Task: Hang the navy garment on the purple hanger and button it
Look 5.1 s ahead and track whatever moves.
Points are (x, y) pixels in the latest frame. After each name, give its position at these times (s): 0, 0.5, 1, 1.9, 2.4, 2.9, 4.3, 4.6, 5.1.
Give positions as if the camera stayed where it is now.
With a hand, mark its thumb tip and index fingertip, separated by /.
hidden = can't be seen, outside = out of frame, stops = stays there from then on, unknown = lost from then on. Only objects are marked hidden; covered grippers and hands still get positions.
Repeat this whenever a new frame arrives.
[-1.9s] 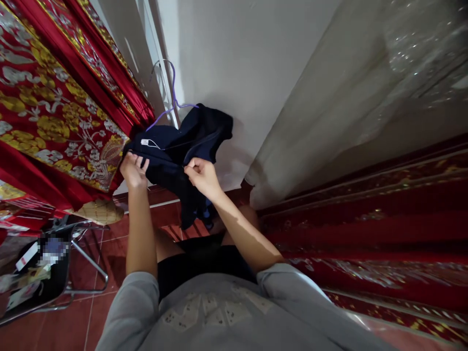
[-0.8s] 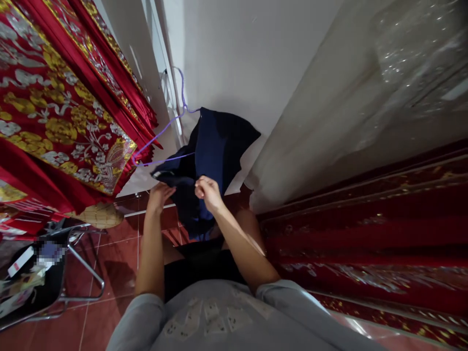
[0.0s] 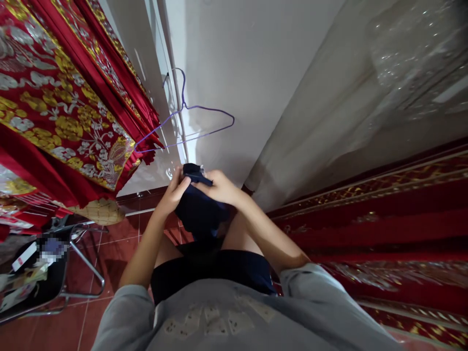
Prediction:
navy garment: (199, 205) (190, 196) (199, 186) (207, 175) (210, 170) (200, 171) (174, 212) (180, 188) (187, 164)
purple wire hanger: (184, 123) (184, 123) (190, 121) (200, 118) (185, 120) (183, 122) (158, 174) (147, 151) (171, 107)
left hand: (193, 181)/(194, 175) (166, 203)/(163, 202) unknown

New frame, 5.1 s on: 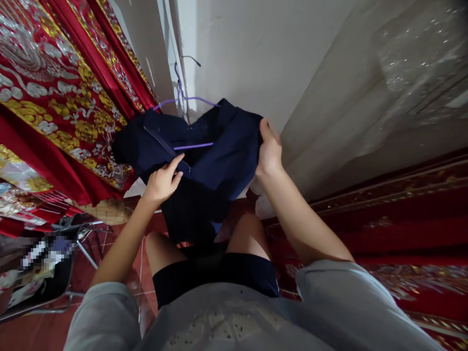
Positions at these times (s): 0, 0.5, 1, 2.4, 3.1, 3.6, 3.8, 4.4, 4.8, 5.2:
navy garment: (195, 166) (200, 169) (197, 165) (198, 166) (201, 176) (190, 169) (196, 167) (204, 168) (200, 178) (202, 187)
purple wire hanger: (184, 111) (188, 128) stops
left hand: (180, 173)/(182, 157) (195, 191)/(190, 198) (196, 194)/(187, 185) (205, 200)/(206, 203) (196, 148)/(198, 148) (148, 151)/(145, 150) (186, 155)/(165, 133) unknown
right hand: (263, 118)/(253, 116) (239, 181)/(227, 184) (198, 195)/(201, 201) (199, 164)/(201, 173) (194, 146)/(199, 157) (198, 175)/(204, 182) (191, 191)/(201, 198) (186, 193)/(195, 200) (197, 181)/(197, 187) (185, 196)/(183, 182)

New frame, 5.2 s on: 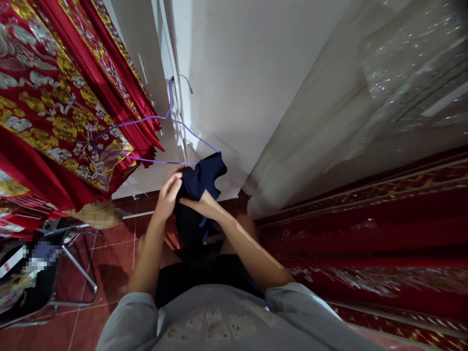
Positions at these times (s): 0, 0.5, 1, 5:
navy garment: (196, 190) (202, 220) (190, 203) (195, 164)
purple wire hanger: (167, 135) (167, 135) (167, 135) (213, 97)
left hand: (180, 179)/(186, 179) (196, 215)/(197, 215) (163, 210)/(155, 220) unknown
right hand: (179, 200)/(176, 184) (208, 202)/(199, 207) (190, 153)/(189, 157) (226, 135)/(245, 110)

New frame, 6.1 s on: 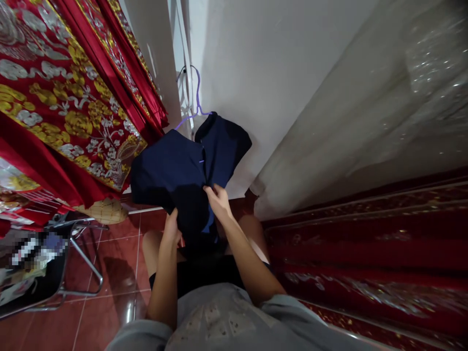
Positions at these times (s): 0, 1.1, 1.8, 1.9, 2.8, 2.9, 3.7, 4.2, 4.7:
navy garment: (192, 172) (210, 163) (205, 162) (205, 161) (206, 172) (208, 173) (190, 167) (209, 169) (213, 192)
left hand: (182, 204)/(182, 202) (214, 210)/(213, 213) (211, 208)/(208, 211) (210, 208)/(207, 211) (197, 162)/(200, 153) (200, 151)/(204, 142) unknown
right hand: (204, 188)/(212, 196) (213, 197)/(215, 199) (215, 199)/(214, 202) (214, 199)/(214, 201) (208, 144)/(214, 150) (208, 144)/(216, 152) (202, 170)/(202, 173) (215, 176)/(212, 178) (199, 188)/(197, 179)

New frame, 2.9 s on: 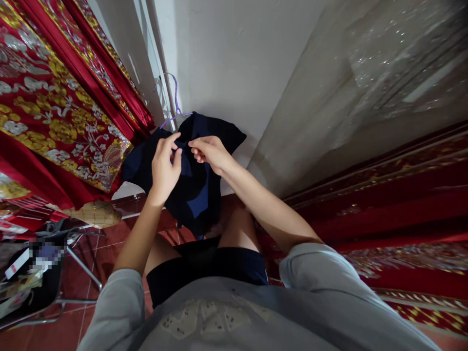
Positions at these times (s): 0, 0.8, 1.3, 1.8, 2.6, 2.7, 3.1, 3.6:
navy garment: (189, 170) (174, 166) (193, 166) (196, 187) (189, 196) (185, 198) stops
right hand: (186, 143)/(194, 150) (185, 168)/(185, 171) (199, 173)/(197, 175) (184, 184)/(182, 177) (187, 156)/(175, 141) (187, 159)/(176, 146) (186, 161)/(183, 157) (188, 155)/(188, 158)

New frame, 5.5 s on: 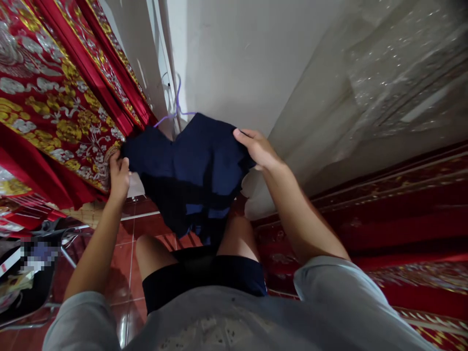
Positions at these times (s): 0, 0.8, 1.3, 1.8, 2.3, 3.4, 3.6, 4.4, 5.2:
navy garment: (192, 172) (167, 232) (173, 199) (196, 172) (190, 173) (193, 170) (190, 168) (184, 174) (179, 169)
purple wire hanger: (177, 119) (159, 183) (155, 159) (180, 125) (178, 133) stops
left hand: (128, 159)/(135, 158) (155, 199)/(162, 198) (133, 164)/(134, 161) (177, 187)/(183, 169) (186, 190)/(184, 201) (190, 204)/(190, 196) (189, 204)/(188, 197) (194, 182)/(195, 173) (119, 157)/(132, 156)
right hand: (237, 127)/(229, 137) (208, 160)/(199, 153) (216, 142)/(212, 155) (254, 122)/(246, 131) (243, 148)/(247, 149) (192, 201)/(194, 201) (193, 201)/(194, 205) (189, 137)/(190, 149) (186, 186)/(191, 193)

